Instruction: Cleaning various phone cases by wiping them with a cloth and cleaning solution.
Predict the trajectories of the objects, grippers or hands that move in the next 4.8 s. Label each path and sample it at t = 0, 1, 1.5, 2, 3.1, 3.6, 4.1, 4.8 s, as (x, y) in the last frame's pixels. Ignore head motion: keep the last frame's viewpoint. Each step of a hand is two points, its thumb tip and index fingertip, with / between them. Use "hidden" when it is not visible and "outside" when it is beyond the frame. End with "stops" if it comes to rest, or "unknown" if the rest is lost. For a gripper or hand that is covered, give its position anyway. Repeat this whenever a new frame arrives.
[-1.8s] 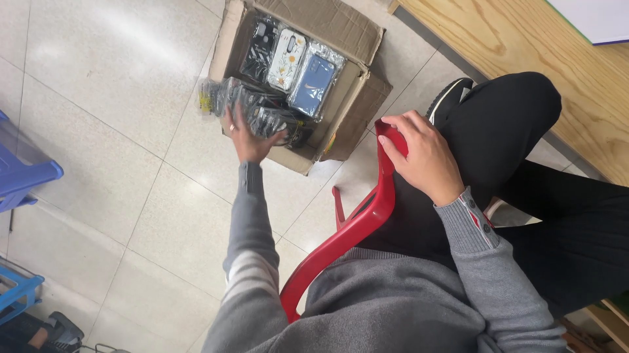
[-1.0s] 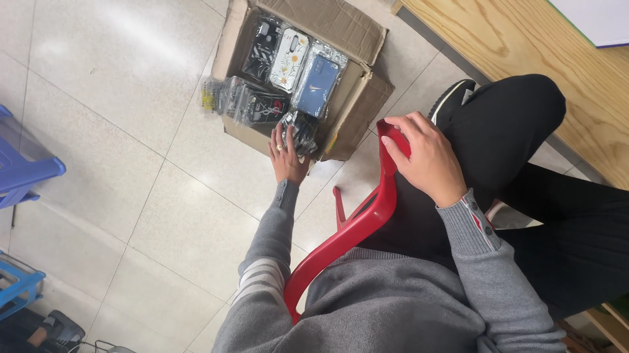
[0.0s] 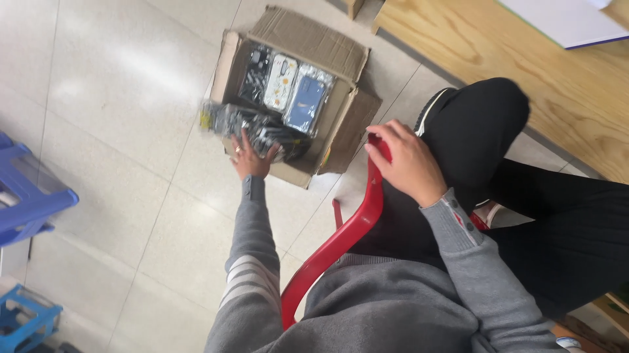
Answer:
bundle of dark phone cases in plastic bags: (254, 128) (441, 218) stops
right hand: (369, 146)/(365, 130) outside outside outside outside outside outside outside

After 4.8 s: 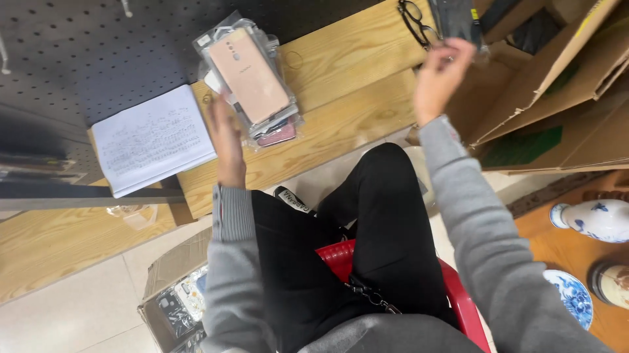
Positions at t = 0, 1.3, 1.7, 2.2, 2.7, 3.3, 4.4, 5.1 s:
left hand: (227, 98)/(211, 102) (272, 205)/(262, 201) (278, 210)/(277, 207) (309, 215)/(311, 213) (302, 232)/(296, 222) (314, 192)/(302, 174) (304, 190)/(288, 174) (305, 188)/(287, 174)
right hand: (438, 56)/(443, 49) (421, 126)/(424, 123) (445, 203)/(448, 204) (437, 220)/(435, 224) (433, 218)/(429, 220) (397, 205)/(398, 200) (402, 205)/(408, 189) (407, 198)/(412, 193)

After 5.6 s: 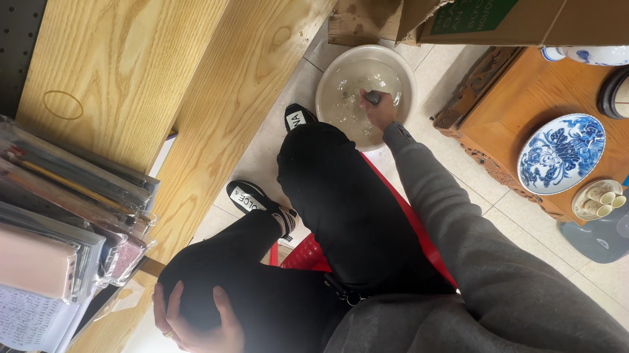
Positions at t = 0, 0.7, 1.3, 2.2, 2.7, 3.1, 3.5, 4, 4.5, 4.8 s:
grey cloth: (372, 97) (378, 95) (366, 125) (369, 105) (375, 104) (377, 104) (367, 102) (393, 102) (417, 122) (417, 135)
left hand: (214, 286)/(182, 286) (215, 286)/(182, 285) (216, 286)/(183, 285) (213, 289)/(182, 287) (214, 290)/(182, 288) (213, 290)/(182, 288) (212, 288)/(182, 286) (331, 194)/(338, 173) (401, 151)/(399, 114) (423, 166)/(422, 108)
right hand: (359, 93)/(364, 106) (367, 90)/(374, 93) (364, 134)/(365, 115) (353, 105)/(364, 110) (365, 97)/(370, 116) (369, 94)/(376, 116) (370, 88)/(363, 110) (379, 108)/(393, 97) (429, 121)/(435, 116) (439, 137)/(441, 131)

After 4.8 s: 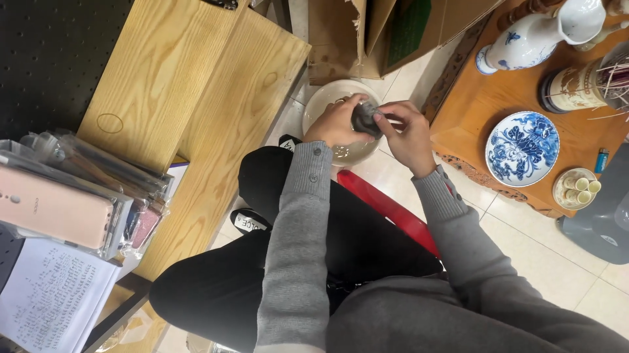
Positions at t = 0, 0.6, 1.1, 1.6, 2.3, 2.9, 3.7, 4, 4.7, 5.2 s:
grey cloth: (367, 119) (377, 116) (372, 118) (373, 115) (380, 99) (360, 94) (377, 125) (376, 134) (368, 123) (365, 116)
left hand: (374, 140)/(367, 100) (373, 129)/(374, 100) (372, 132)/(367, 106) (381, 139)/(381, 105) (363, 107)/(364, 87) (376, 99)/(371, 91) (360, 118)/(370, 115) (375, 112)/(379, 115) (357, 114)/(361, 125) (355, 116)/(358, 124)
right hand: (380, 114)/(381, 110) (386, 111)/(392, 99) (383, 112)/(381, 109) (389, 104)/(379, 106) (401, 103)/(400, 83) (386, 116)/(372, 106) (386, 110)/(378, 113) (379, 139)/(358, 126) (358, 139)/(356, 125) (362, 123)/(361, 102)

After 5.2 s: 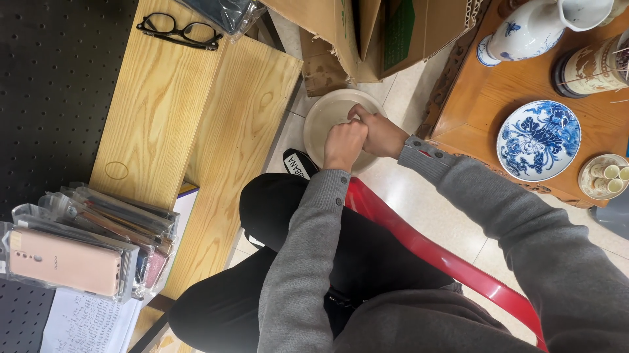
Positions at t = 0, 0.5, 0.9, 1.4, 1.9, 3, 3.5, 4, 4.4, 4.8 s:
grey cloth: (360, 132) (359, 132) (358, 129) (359, 130) (364, 127) (370, 125) (376, 120) (370, 110) (366, 140) (368, 126)
left hand: (350, 131)/(354, 140) (349, 133)/(351, 138) (349, 132)/(351, 135) (349, 133)/(350, 134) (351, 140)/(349, 118) (366, 111)/(363, 108) (344, 113)/(340, 121) (342, 102)/(338, 100) (351, 101)/(347, 96) (358, 104)/(349, 104)
right hand: (356, 141)/(353, 120) (360, 132)/(354, 116) (365, 136)/(352, 112) (365, 135)/(351, 111) (358, 145)/(362, 114) (371, 130)/(371, 119) (405, 115)/(400, 103) (392, 122)/(390, 119) (378, 138)/(380, 130) (387, 124)/(389, 131)

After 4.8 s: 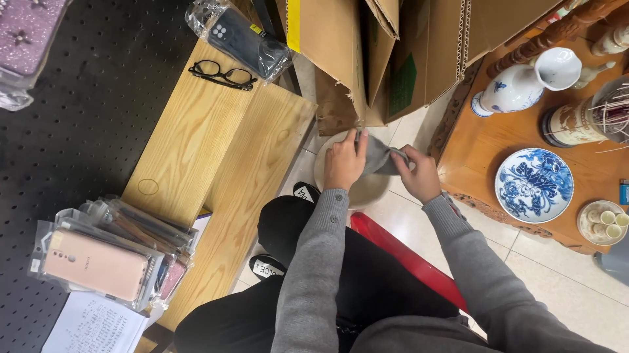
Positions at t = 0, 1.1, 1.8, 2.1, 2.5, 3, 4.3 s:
grey cloth: (377, 157) (384, 173) (391, 164) (390, 163) (405, 157) (396, 153) (391, 147)
left hand: (369, 136)/(361, 137) (367, 147)/(358, 150) (376, 185)/(378, 149) (364, 159)/(356, 166) (382, 154)/(381, 147) (368, 142)/(346, 134) (349, 147)/(343, 148)
right hand: (394, 156)/(396, 163) (382, 163)/(386, 164) (395, 149)/(390, 137) (406, 143)/(401, 130) (413, 141)/(406, 130) (431, 135)/(424, 131) (431, 143)/(429, 140)

